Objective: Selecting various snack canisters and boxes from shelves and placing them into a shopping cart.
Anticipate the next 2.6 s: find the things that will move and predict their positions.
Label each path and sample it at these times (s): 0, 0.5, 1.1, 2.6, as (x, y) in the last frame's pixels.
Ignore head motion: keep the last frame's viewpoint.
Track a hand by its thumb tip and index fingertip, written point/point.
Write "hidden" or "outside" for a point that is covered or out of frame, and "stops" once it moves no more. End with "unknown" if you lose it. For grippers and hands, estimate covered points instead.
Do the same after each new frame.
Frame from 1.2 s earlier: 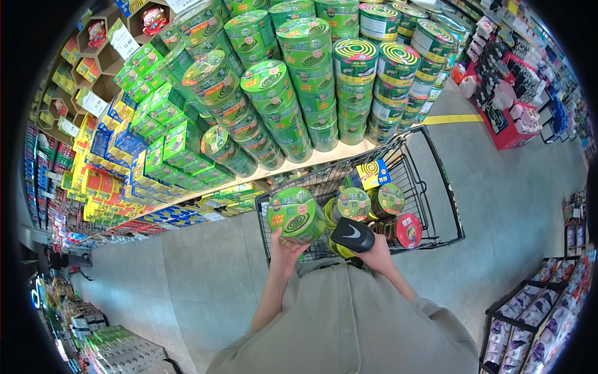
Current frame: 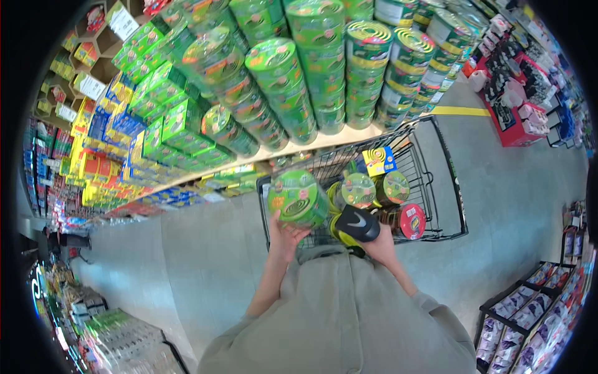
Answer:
green mosquito coil canister: (298, 199) (292, 204) (292, 206) (321, 227)
black handheld barcode scanner: (358, 224) (359, 222) (363, 223) (378, 261)
left hand: (278, 211)/(294, 210) (262, 207)/(288, 200) (262, 204)/(282, 200) (319, 233)/(322, 235)
right hand: (355, 237)/(360, 223) (355, 236)/(359, 222) (360, 235)/(364, 221) (375, 272)/(379, 262)

